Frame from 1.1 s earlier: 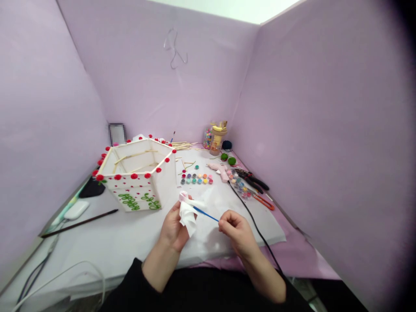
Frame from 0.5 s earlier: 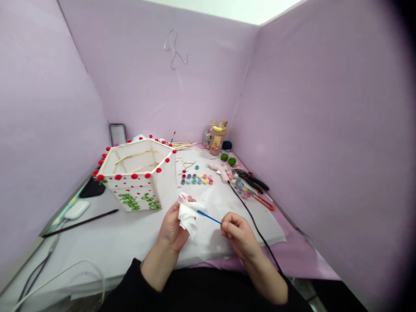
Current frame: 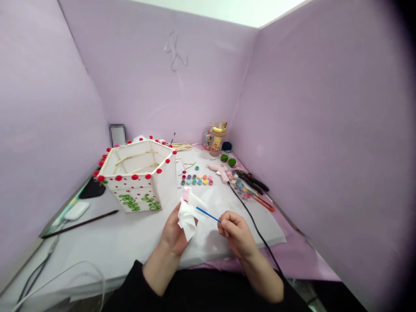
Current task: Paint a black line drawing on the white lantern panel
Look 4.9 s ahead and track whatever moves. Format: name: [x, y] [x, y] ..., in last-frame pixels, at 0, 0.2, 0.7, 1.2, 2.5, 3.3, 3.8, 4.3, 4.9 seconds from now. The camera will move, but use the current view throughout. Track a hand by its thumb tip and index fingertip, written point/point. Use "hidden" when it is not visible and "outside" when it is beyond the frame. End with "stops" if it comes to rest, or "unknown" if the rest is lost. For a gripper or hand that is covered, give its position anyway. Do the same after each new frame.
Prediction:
crumpled white tissue: [188, 215] [189, 215] [189, 214] [183, 209] [179, 210] [188, 213] [172, 204] [191, 213] [175, 201]
left hand: [188, 204]/[188, 198] [188, 203]/[188, 200] [189, 204]/[186, 198] [182, 199]/[181, 190] [179, 198]/[178, 194] [183, 202]/[188, 192] [169, 197]/[171, 183] [185, 203]/[191, 197] [170, 193]/[173, 187]

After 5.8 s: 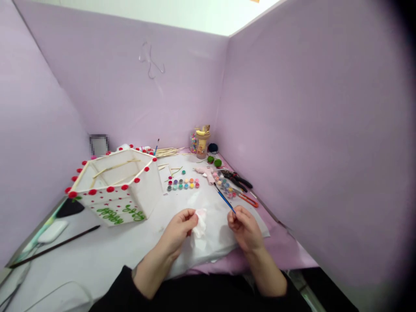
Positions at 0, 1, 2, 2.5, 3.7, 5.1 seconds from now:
blue paintbrush: [227, 202] [223, 212] [169, 237] [173, 234] [170, 239] [178, 178]
crumpled white tissue: [200, 224] [223, 209] stops
left hand: [204, 213]/[198, 216] [225, 208]/[226, 204] [172, 238]/[178, 245] [174, 234]/[180, 239] [175, 235]/[177, 238] [104, 218]/[80, 214]
right hand: [234, 211]/[235, 220] [232, 219]/[231, 231] [165, 224]/[169, 223] [179, 210]/[177, 209] [190, 200]/[182, 201] [168, 183]/[157, 180]

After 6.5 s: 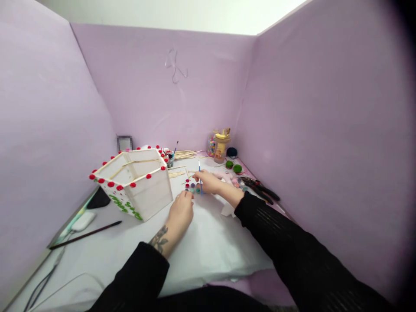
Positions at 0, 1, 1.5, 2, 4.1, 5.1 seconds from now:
blue paintbrush: [200, 179] [197, 190] [195, 192] [194, 192] [213, 164] [236, 213]
paint pot strip with red, purple and pink colors: [194, 185] [191, 187] [190, 187] [200, 185] [202, 163] [202, 166]
paint pot strip with black, green, blue and yellow colors: [196, 191] hidden hidden hidden [197, 185] [205, 196]
left hand: [192, 202]/[194, 200] [192, 201]/[190, 194] [191, 197]/[189, 191] [196, 190]/[192, 186] [183, 199]/[190, 195] [196, 191]/[194, 187]
right hand: [193, 185]/[193, 180] [186, 193]/[185, 186] [187, 198]/[186, 192] [186, 199]/[185, 192] [205, 165]/[206, 162] [231, 210]/[226, 212]

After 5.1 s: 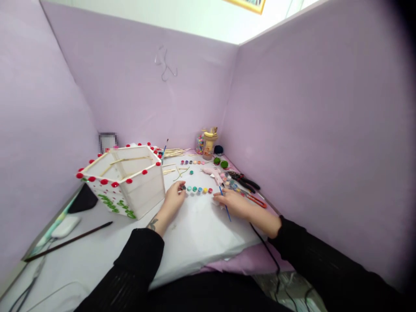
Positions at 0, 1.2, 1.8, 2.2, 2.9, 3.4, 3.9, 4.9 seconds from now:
blue paintbrush: [225, 203] [222, 181] [216, 181] [199, 189] stops
paint pot strip with black, green, blue and yellow colors: [198, 190] [190, 194] [193, 189] [190, 187] [192, 191] [195, 192] [202, 193] [203, 194]
left hand: [188, 187]/[185, 183] [181, 181]/[182, 182] [186, 185]/[185, 183] [189, 184]/[188, 182] [189, 184]/[190, 185] [191, 185]/[192, 188] stops
right hand: [221, 201]/[217, 203] [209, 174]/[207, 175] [205, 177]/[202, 179] [188, 185]/[185, 187] [188, 187]/[184, 188] [188, 186]/[187, 185] [186, 188]/[187, 184] [186, 189]/[188, 185]

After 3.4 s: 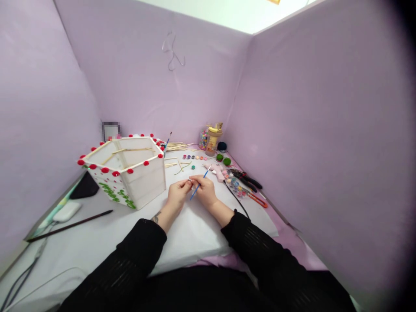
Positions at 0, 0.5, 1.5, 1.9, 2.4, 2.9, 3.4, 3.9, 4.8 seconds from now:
blue paintbrush: [200, 184] [198, 183] [198, 183] [199, 182] [199, 184] [203, 181] [205, 178] [211, 178] [224, 179]
paint pot strip with black, green, blue and yellow colors: [196, 187] [202, 188] [204, 189] [205, 189] [205, 188] [205, 190] [205, 188] [204, 184] hidden
right hand: [189, 180]/[188, 179] [187, 183]/[188, 179] [187, 184]/[189, 180] [187, 183]/[190, 180] [188, 182]/[190, 180] [190, 180]/[192, 179] [191, 178]/[193, 175] [189, 167]/[189, 167] [214, 174]/[216, 180]

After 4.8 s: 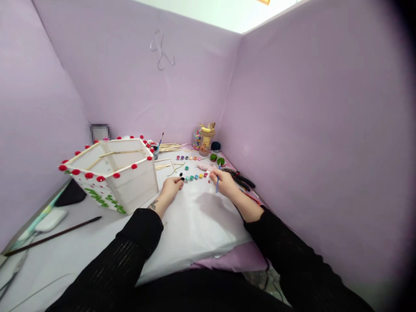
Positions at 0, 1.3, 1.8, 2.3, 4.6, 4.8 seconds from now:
blue paintbrush: [217, 180] [207, 177] [208, 179] [207, 178] hidden hidden
right hand: [207, 176]/[209, 181] [203, 178]/[198, 174] [203, 181]/[198, 178] [202, 179]/[197, 178] unknown

